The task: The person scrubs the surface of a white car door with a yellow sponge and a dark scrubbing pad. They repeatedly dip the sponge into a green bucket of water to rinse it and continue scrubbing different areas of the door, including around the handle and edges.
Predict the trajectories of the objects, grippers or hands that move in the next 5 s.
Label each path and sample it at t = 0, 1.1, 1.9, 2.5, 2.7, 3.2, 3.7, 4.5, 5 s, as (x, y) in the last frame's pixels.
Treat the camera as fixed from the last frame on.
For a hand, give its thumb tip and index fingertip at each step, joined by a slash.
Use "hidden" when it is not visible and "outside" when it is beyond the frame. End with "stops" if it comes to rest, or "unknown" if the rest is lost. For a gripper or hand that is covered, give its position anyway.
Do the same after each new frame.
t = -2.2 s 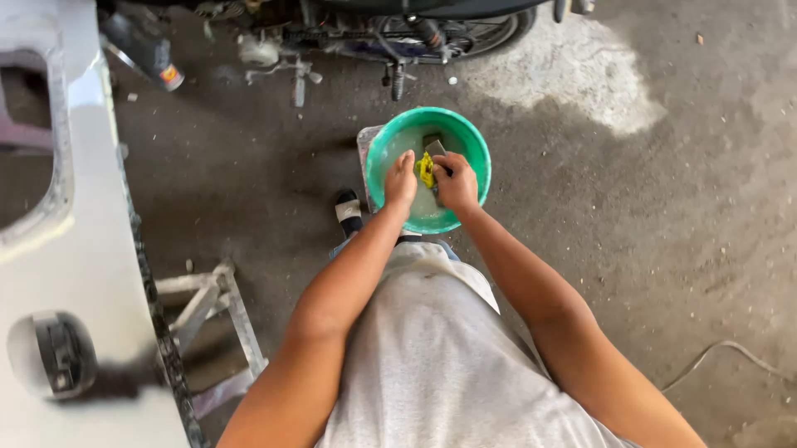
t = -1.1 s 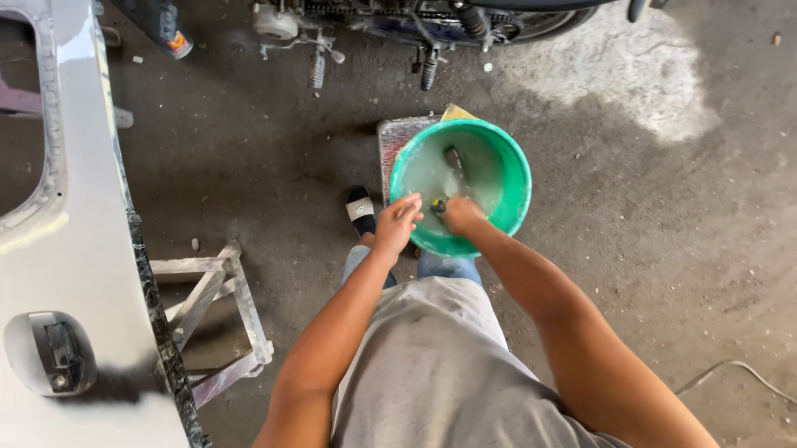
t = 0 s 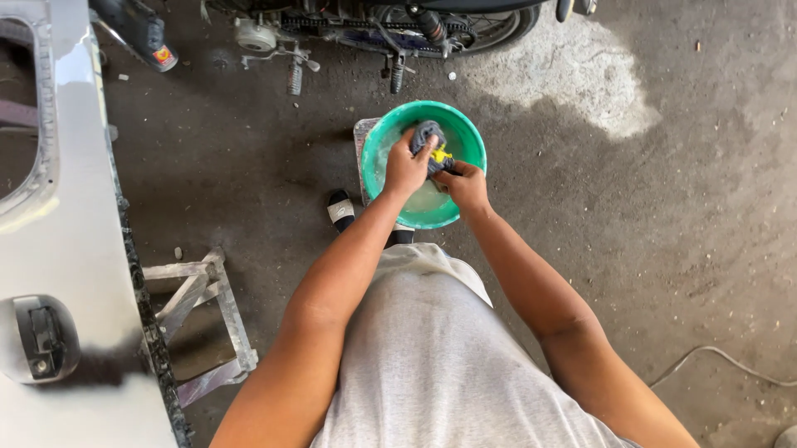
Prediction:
yellow and grey sponge cloth: (431, 144) (177, 254) (101, 426) outside outside outside outside outside outside
dark scrubbing pad: (448, 169) (216, 243) (68, 409) (41, 444) (19, 428) outside outside (32, 417) outside
left hand: (432, 136)/(425, 132) (183, 248)/(164, 246) (126, 409)/(95, 414) outside outside outside outside outside outside
right hand: (435, 172)/(435, 168) (211, 246)/(204, 240) (73, 400)/(62, 404) (47, 432)/(39, 440) (25, 423)/(14, 425) outside outside (42, 410)/(30, 417) outside

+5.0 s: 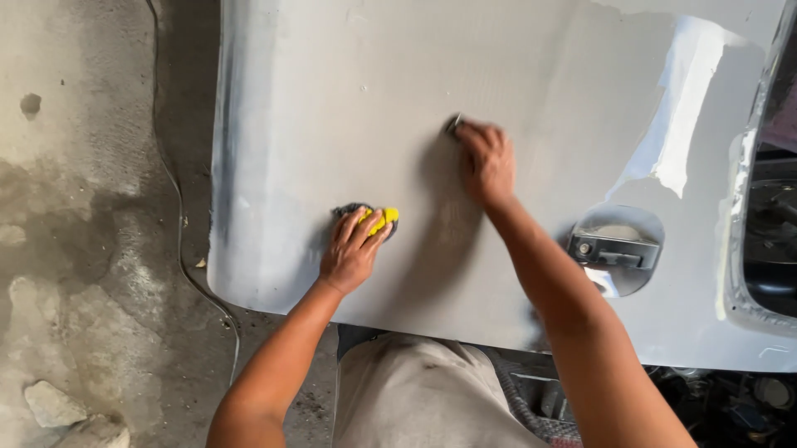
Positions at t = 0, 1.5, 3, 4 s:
yellow and grey sponge cloth: (370, 220) (305, 113) stops
dark scrubbing pad: (457, 127) (369, 69) (361, 140) (366, 185)
left hand: (375, 241)/(390, 224) (317, 135)/(316, 103) stops
right hand: (468, 145)/(459, 130) (399, 97)/(381, 74) (386, 154)/(367, 142) (392, 195)/(373, 186)

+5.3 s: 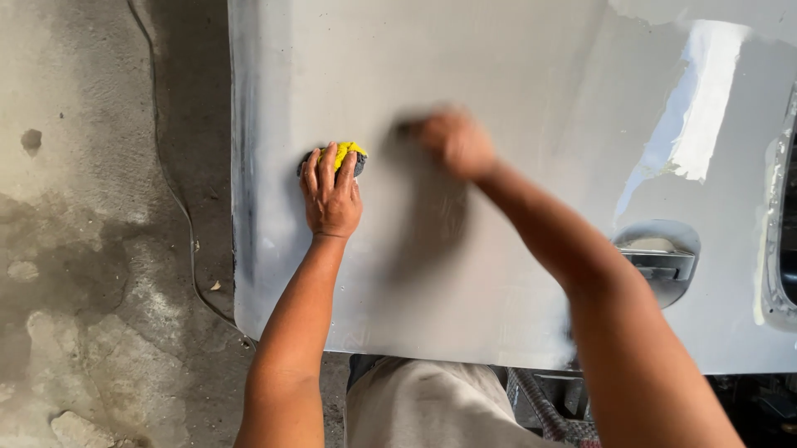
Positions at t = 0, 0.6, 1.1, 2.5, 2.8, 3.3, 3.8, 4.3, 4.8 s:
yellow and grey sponge cloth: (339, 159) (343, 159) (340, 159) (288, 272) stops
dark scrubbing pad: (408, 129) (470, 40) (514, 68) (449, 264) (311, 328) (315, 314) (344, 314) (408, 331) (429, 344)
left hand: (352, 182)/(352, 152) (356, 180)/(356, 152) (352, 182)/(353, 154) (301, 291)/(300, 271) stops
right hand: (434, 152)/(418, 140) (465, 79)/(459, 78) (523, 89)/(515, 82) (448, 277)/(445, 271) (326, 341)/(313, 332) (326, 333)/(318, 322) (350, 331)/(344, 323) (399, 338)/(398, 336) (418, 348)/(419, 345)

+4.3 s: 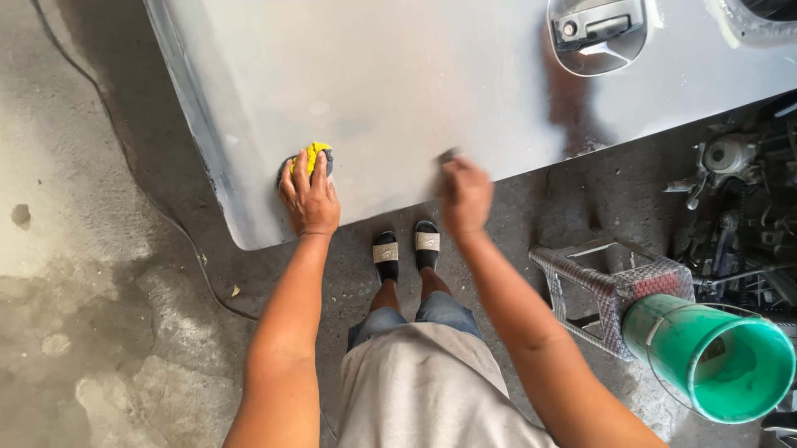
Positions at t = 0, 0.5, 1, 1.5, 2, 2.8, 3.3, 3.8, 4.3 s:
yellow and grey sponge cloth: (310, 162) (309, 159) (311, 161) (310, 152) (306, 144) (313, 120) (309, 118) stops
dark scrubbing pad: (448, 161) (473, 150) (486, 123) (460, 91) (440, 32) (372, 170) (367, 179) (352, 158) (352, 111)
left hand: (330, 181)/(323, 151) (329, 180)/(322, 151) (333, 181)/(324, 152) (334, 172)/(323, 143) (331, 161)/(318, 133) (335, 135)/(325, 107) stops
right hand: (444, 172)/(442, 171) (465, 163)/(464, 158) (478, 139)/(481, 128) (449, 110)/(451, 100) (434, 50)/(433, 39) (387, 174)/(367, 169) (388, 181)/(374, 180) (382, 156)/(366, 152) (385, 113)/(370, 109)

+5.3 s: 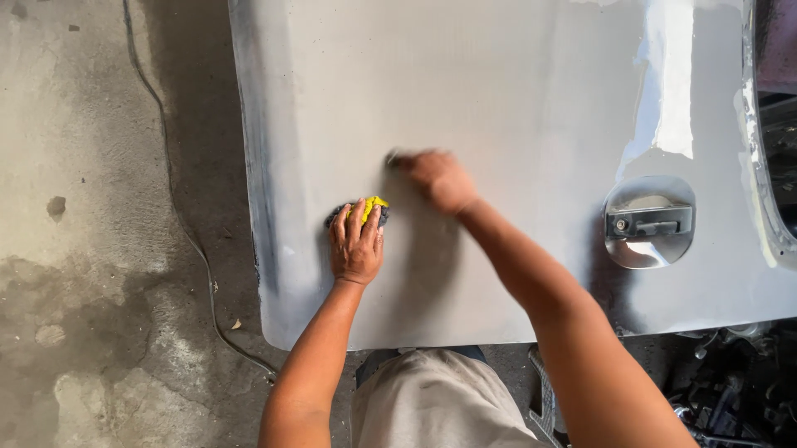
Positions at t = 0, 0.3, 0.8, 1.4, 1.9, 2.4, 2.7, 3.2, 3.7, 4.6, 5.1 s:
yellow and grey sponge cloth: (364, 213) (364, 212) (360, 213) (360, 209) (404, 195) (485, 158) (486, 154) (485, 154) (482, 151) (477, 148) (425, 168)
dark scrubbing pad: (396, 161) (404, 131) (373, 185) (447, 225) (508, 173) (558, 55) (524, 202) (550, 47) (534, 64) (526, 15) (497, 114)
left hand: (381, 230)/(377, 206) (380, 229)/(376, 204) (378, 230)/(374, 204) (376, 227)/(373, 202) (419, 214)/(417, 190) (493, 180)/(505, 161) (496, 177)/(505, 155) (495, 177)/(505, 156) (492, 176)/(500, 154) (487, 170)/(497, 147) (438, 186)/(437, 162)
right hand: (418, 178)/(402, 167) (419, 155)/(408, 147) (397, 200)/(381, 192) (469, 239)/(449, 232) (506, 194)/(509, 175) (552, 82)/(555, 61) (521, 226)/(525, 203) (546, 76)/(549, 49) (535, 92)/(535, 64) (529, 44)/(524, 23) (510, 136)/(498, 120)

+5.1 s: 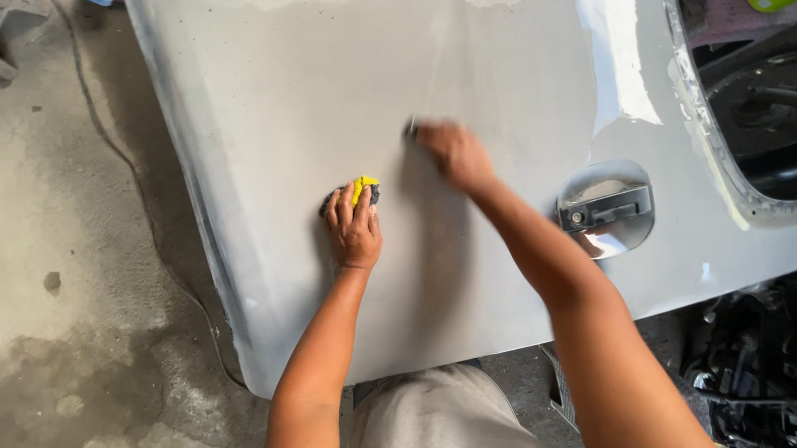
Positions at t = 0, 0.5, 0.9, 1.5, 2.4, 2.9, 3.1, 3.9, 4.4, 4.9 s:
yellow and grey sponge cloth: (356, 194) (359, 208) (362, 214) (361, 245) (423, 273) (512, 354) (572, 430) outside outside outside
dark scrubbing pad: (415, 129) (422, 166) (410, 249) (483, 199) (438, 283) (513, 368) (567, 435) outside outside outside
left hand: (373, 209)/(367, 186) (375, 224)/(371, 203) (376, 232)/(373, 211) (372, 265)/(375, 244) (426, 279)/(425, 257) (512, 355)/(521, 346) (576, 437)/(580, 431) outside outside outside
right hand: (433, 149)/(417, 136) (440, 180)/(423, 171) (439, 258)/(421, 249) (484, 217)/(478, 208) (435, 279)/(442, 268) (523, 369)/(531, 351) (572, 433)/(578, 414) outside outside outside

